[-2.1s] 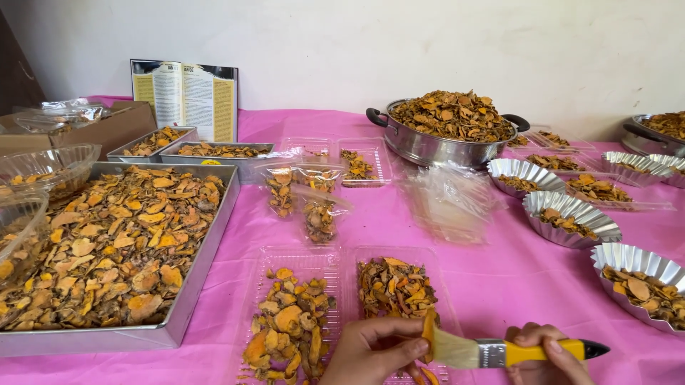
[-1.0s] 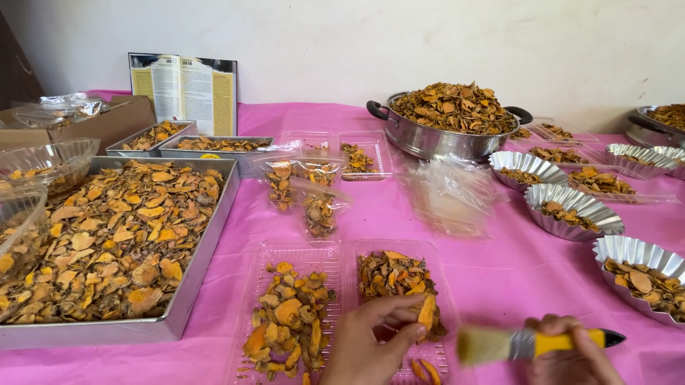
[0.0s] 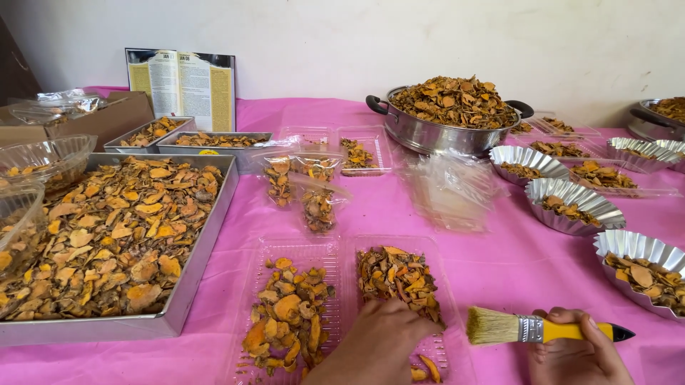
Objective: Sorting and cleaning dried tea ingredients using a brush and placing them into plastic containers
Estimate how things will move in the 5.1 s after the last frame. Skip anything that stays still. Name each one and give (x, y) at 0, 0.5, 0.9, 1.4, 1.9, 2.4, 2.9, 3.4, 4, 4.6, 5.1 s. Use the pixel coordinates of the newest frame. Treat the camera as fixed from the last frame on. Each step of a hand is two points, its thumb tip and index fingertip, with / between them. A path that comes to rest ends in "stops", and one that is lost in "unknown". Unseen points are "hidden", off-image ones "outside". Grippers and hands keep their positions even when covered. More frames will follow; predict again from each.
yellow-handled paintbrush: (549, 330) (552, 333) (552, 334) (551, 335) (547, 332) (519, 315) (514, 315) (529, 311) (535, 329) (538, 311) (536, 312)
curved orange dried slice: hidden hidden hidden hidden hidden hidden (427, 277) (430, 285) (450, 290) (385, 370) hidden
left hand: (407, 366)/(439, 332) (384, 353)/(412, 340) (371, 314)/(394, 317) (395, 287)/(416, 287) (393, 277)/(419, 274) (387, 261)/(401, 258) (424, 279)/(432, 269) (424, 285)/(430, 277) (430, 292)/(431, 280) (383, 353)/(385, 362) (392, 357)/(388, 359)
right hand: (588, 320)/(566, 314) (589, 321)/(564, 319) (589, 322)/(562, 321) (586, 324)/(560, 323) (582, 321)/(554, 321) (559, 312)/(524, 303) (551, 317)/(519, 306) (562, 321)/(536, 305) (578, 324)/(549, 313) (579, 313)/(551, 305) (577, 314)/(553, 307)

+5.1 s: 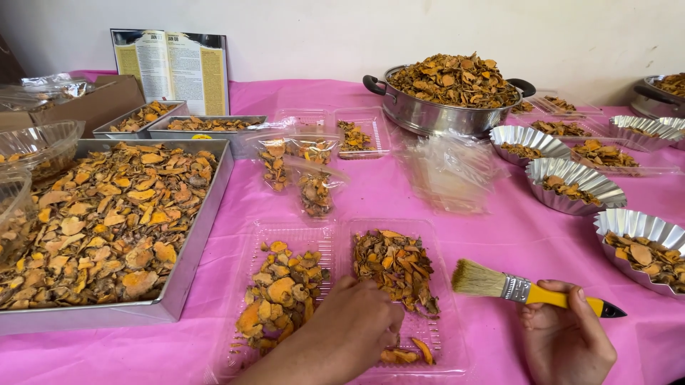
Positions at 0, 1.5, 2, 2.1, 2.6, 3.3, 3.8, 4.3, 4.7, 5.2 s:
yellow-handled paintbrush: (537, 293) (519, 300) (524, 292) (526, 288) (506, 299) (518, 303) (519, 321) (539, 291) (523, 289) (535, 294)
small tan dried slice: hidden hidden (411, 244) (412, 246) (419, 250) (430, 261) (425, 263) hidden hidden hidden
small brown dried chip: hidden hidden hidden hidden hidden hidden hidden hidden (427, 268) (441, 272)
left hand: (393, 340)/(389, 341) (393, 244)/(398, 253) (410, 251)/(415, 249) (412, 255)/(411, 260) (422, 267)/(427, 246) (429, 279)/(437, 255) (421, 276)/(431, 250) (367, 311)/(402, 306) (423, 274)/(428, 265) (438, 278)/(442, 271)
right hand: (578, 294)/(554, 288) (559, 298)/(524, 292) (561, 299)/(532, 284) (563, 300)/(534, 281) (533, 306)/(507, 289) (558, 305)/(525, 296) (558, 305)/(526, 310) (584, 291)/(552, 286) (567, 292)/(531, 280) (580, 298)/(553, 292)

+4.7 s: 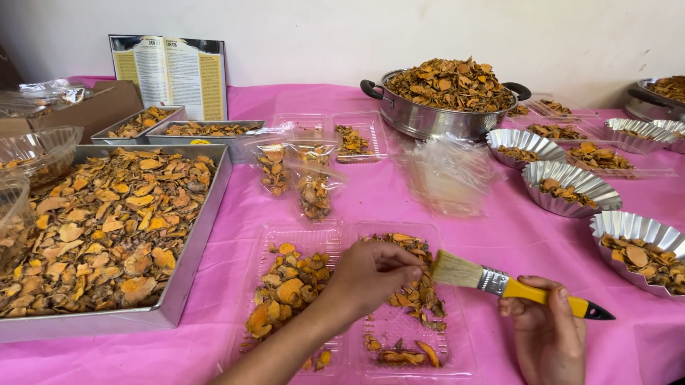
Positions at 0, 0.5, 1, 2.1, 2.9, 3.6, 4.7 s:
yellow-handled paintbrush: (519, 290) (531, 294) (544, 283) (526, 295) (508, 323) (528, 287) (510, 301)
small brown dried chip: (424, 269) (438, 273) (439, 286) (437, 283) (435, 267) hidden hidden
left hand: (420, 276)/(425, 266) (435, 279)/(439, 272) (438, 289)/(442, 286) (438, 287)/(437, 276) (428, 272)/(428, 268) (377, 272)/(388, 278) (423, 260)/(425, 252)
right hand: (562, 292)/(527, 281) (574, 298)/(548, 292) (583, 287)/(554, 279) (565, 295)/(542, 292) (544, 305)/(514, 312) (557, 281)/(540, 282) (545, 303)/(515, 293)

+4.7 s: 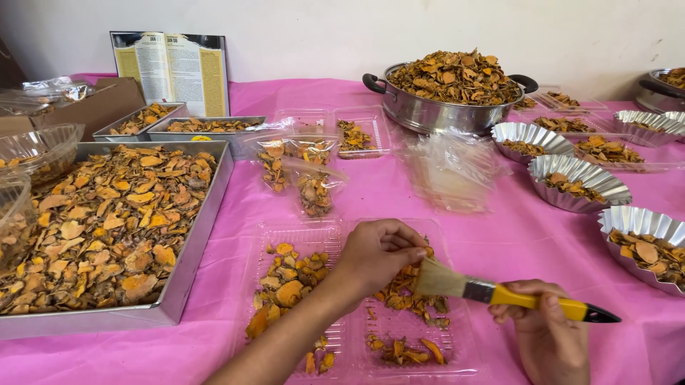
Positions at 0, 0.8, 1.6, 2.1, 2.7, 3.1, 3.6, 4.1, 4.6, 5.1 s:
yellow-handled paintbrush: (512, 297) (523, 293) (543, 283) (542, 288) (541, 288) (540, 292) (530, 301) (533, 288) (537, 291) (558, 297)
dark dried sliver: hidden hidden hidden hidden hidden (448, 268) (437, 283) (433, 268) hidden hidden
left hand: (424, 256)/(426, 249) (428, 248)/(432, 243) (399, 313)/(406, 320) (412, 297)/(426, 307) (411, 270)/(410, 281) (443, 277)/(441, 273) (435, 284)/(436, 280) (427, 280)/(423, 284) (370, 320)/(359, 330) (383, 275)/(396, 285)
right hand: (548, 300)/(517, 289) (555, 304)/(525, 284) (567, 282)/(544, 275) (567, 284)/(540, 276) (566, 284)/(538, 277) (581, 290)/(547, 283) (571, 298)/(538, 293) (560, 297)/(539, 277) (564, 292)/(541, 280) (586, 300)/(562, 301)

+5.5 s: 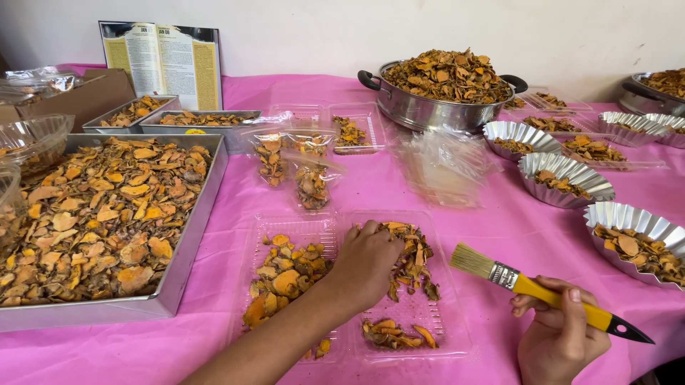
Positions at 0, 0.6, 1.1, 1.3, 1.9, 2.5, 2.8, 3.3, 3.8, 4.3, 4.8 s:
yellow-handled paintbrush: (544, 294) (541, 294) (544, 292) (531, 286) (528, 293) (523, 294) (525, 293) (527, 297) stops
thin brown dried strip: hidden hidden (406, 243) (419, 246) (437, 254) (438, 273) hidden hidden hidden hidden hidden
left hand: (365, 265)/(385, 270) (385, 240)/(395, 244) (409, 248)/(405, 240) (413, 249)/(415, 245) (432, 263)/(434, 263) (433, 283)/(436, 282) (369, 303)/(351, 330) (368, 297)/(400, 282) (383, 287)/(392, 298) (355, 268)/(384, 281) (358, 271)/(366, 289)
right hand: (569, 293)/(541, 320) (568, 294)/(541, 331) (576, 293)/(544, 284) (568, 298)/(537, 279) (574, 295)/(540, 286) (559, 292)/(536, 290) (558, 290)/(541, 287) (556, 289)/(531, 291) (556, 290)/(522, 290) (556, 294)/(530, 297) (553, 292)/(528, 296)

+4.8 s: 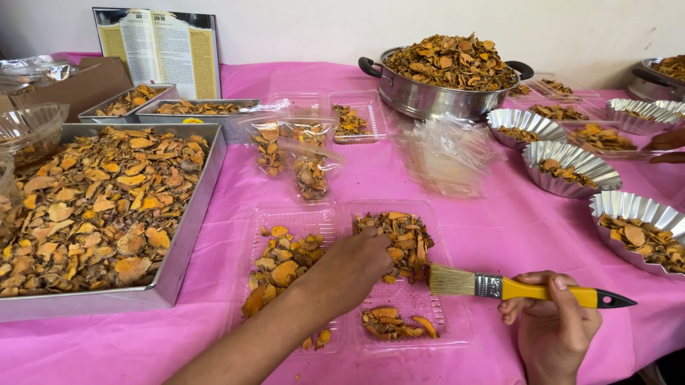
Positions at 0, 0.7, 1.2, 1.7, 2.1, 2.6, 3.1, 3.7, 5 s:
pinch of dried orange slices: hidden hidden hidden hidden hidden (364, 215) (308, 241) hidden hidden
left hand: (357, 261)/(365, 280) (373, 238)/(371, 250) (348, 252)/(351, 253) (377, 259)/(394, 244) (367, 240)/(387, 245) (374, 237)/(385, 224) (306, 243)/(312, 234) (369, 277)/(392, 240) (363, 254)/(375, 264)

